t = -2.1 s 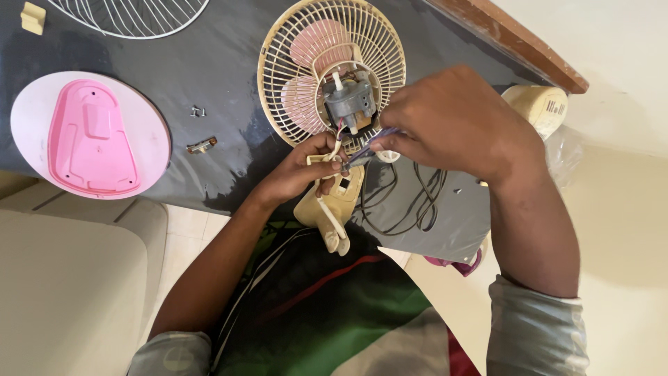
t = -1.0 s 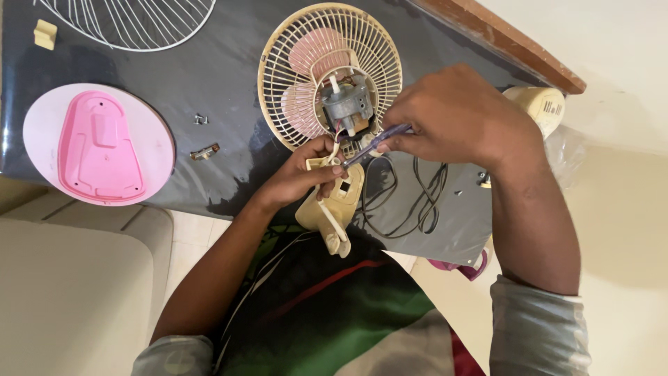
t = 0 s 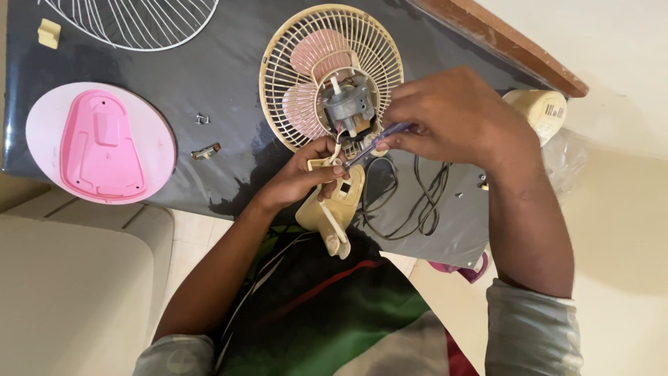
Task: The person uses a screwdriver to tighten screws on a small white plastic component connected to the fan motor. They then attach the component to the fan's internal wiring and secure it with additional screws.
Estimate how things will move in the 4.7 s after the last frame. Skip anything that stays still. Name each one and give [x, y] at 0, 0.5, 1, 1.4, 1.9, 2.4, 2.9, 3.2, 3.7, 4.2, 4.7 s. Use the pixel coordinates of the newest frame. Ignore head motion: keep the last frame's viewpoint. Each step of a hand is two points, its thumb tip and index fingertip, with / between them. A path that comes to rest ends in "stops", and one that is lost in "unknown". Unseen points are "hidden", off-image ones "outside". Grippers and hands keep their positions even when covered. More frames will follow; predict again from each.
purple-handled screwdriver: [380, 139] [385, 142] [377, 142] [377, 142] [387, 147] [387, 146] [389, 143] [393, 140] [410, 129] [354, 165] [349, 187]
right hand: [385, 148]/[396, 132] [391, 153]/[392, 121] [382, 155]/[376, 138] [384, 150]/[382, 139] [389, 157]/[390, 142] [389, 153]/[389, 141] [401, 153]/[402, 131] [394, 146]/[403, 129] [425, 139]/[418, 121] [355, 156]/[346, 146] [367, 162]/[359, 154]

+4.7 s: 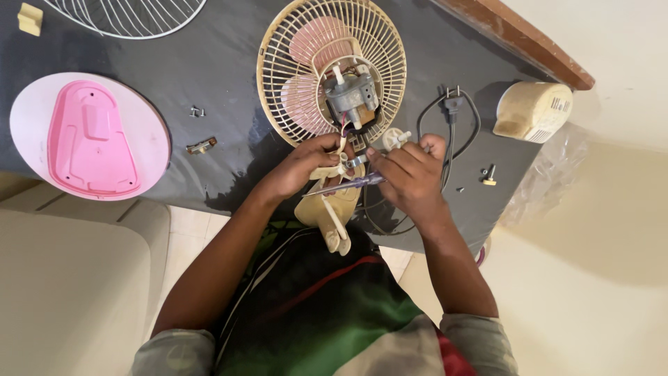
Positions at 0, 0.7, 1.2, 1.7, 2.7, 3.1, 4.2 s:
purple-handled screwdriver: [353, 184] [383, 166] [361, 180] [350, 185] [409, 158] [404, 163] [395, 158]
white plastic gear with metal link arm: [390, 142] [399, 140] [397, 146] [399, 148] [390, 156] stops
left hand: [334, 158]/[351, 158] [341, 156]/[364, 152] [345, 154]/[359, 156] [349, 162]/[359, 154] [346, 166]/[356, 159] stops
right hand: [371, 158]/[364, 150] [380, 143]/[387, 141] [377, 162]/[380, 157] [385, 169]/[376, 157] [417, 174]/[428, 155] [421, 171]/[429, 161] [410, 162]/[417, 150]

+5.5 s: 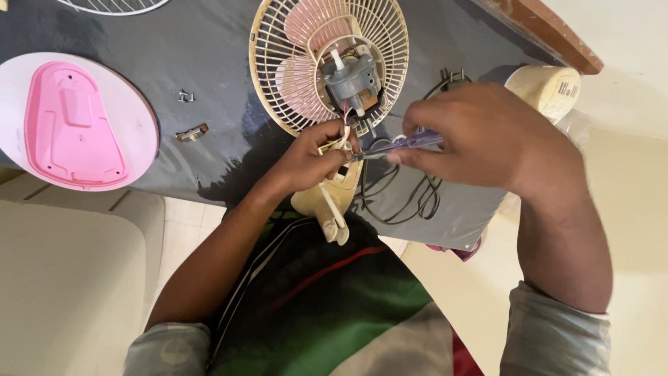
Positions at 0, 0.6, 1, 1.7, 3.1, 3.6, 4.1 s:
purple-handled screwdriver: [400, 145] [392, 149] [386, 153] [396, 148] [385, 148] [396, 148] [386, 150]
right hand: [398, 155]/[425, 144] [395, 161]/[418, 144] [404, 160]/[411, 150] [394, 163]/[411, 133] [390, 157]/[402, 145] [398, 169]/[407, 135] [394, 156]/[408, 147]

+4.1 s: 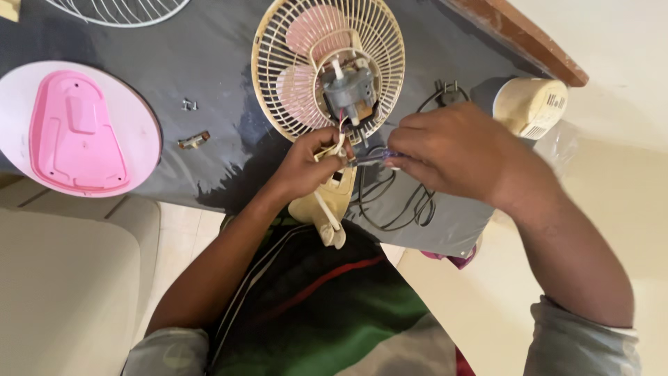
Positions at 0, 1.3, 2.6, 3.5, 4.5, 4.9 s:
purple-handled screwdriver: [384, 156] [397, 151] [415, 177] [461, 180] [506, 156] [482, 140]
white plastic gear with metal link arm: [392, 162] hidden [422, 140] [421, 169] [430, 172] [424, 164]
left hand: [343, 160]/[348, 154] [340, 157]/[347, 151] [330, 155]/[344, 142] [321, 150]/[336, 139] [314, 139]/[324, 131] [311, 131]/[325, 128]
right hand: [392, 162]/[406, 153] [375, 163]/[389, 135] [403, 164]/[407, 168] [440, 175]/[446, 174] [461, 165]/[463, 169] [454, 146]/[451, 151]

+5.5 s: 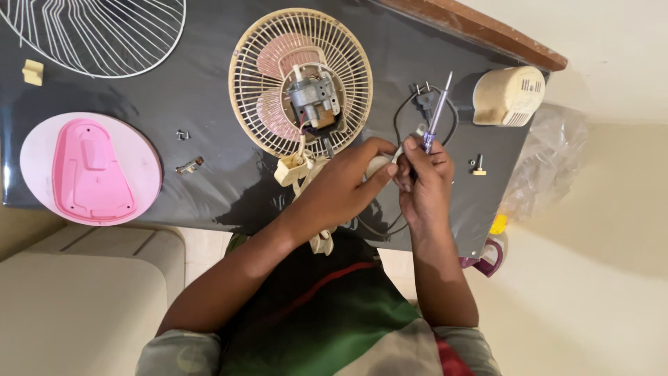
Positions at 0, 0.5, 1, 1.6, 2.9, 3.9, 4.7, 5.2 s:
purple-handled screwdriver: [432, 127] [444, 180] [425, 198] [421, 193] [424, 185] [434, 193] [433, 193] [451, 168]
white plastic gear with metal link arm: [383, 165] [380, 155] [380, 150] [378, 149] [381, 149] [383, 155] stops
left hand: [397, 171]/[393, 147] [378, 156]/[391, 143] [377, 153]/[385, 137] [375, 150]/[381, 133] [386, 155]/[386, 140] [388, 164]/[389, 148] [388, 166]/[391, 152] [386, 161]/[391, 148]
right hand: [411, 142]/[408, 146] [445, 191]/[455, 175] [428, 208]/[437, 195] [422, 202]/[430, 188] [439, 189]/[446, 196] [435, 201]/[454, 199] [438, 199]/[453, 196] [443, 186]/[453, 170]

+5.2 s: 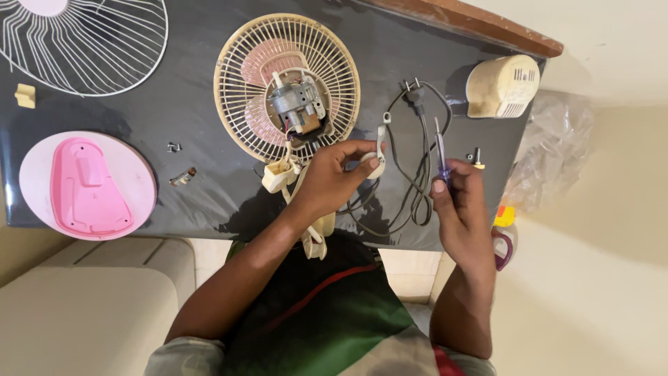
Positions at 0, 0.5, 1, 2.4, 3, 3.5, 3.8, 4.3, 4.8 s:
purple-handled screwdriver: [443, 165] [437, 194] [431, 196] [430, 197] [430, 196] [463, 177] [424, 164] [399, 160] [392, 167]
right hand: [435, 184]/[445, 166] [446, 198]/[451, 189] [437, 201]/[446, 197] [435, 206]/[451, 201] [433, 205]/[453, 186] [466, 193]/[469, 187] [391, 182]/[407, 164] [383, 168]/[394, 160] [382, 168]/[390, 157]

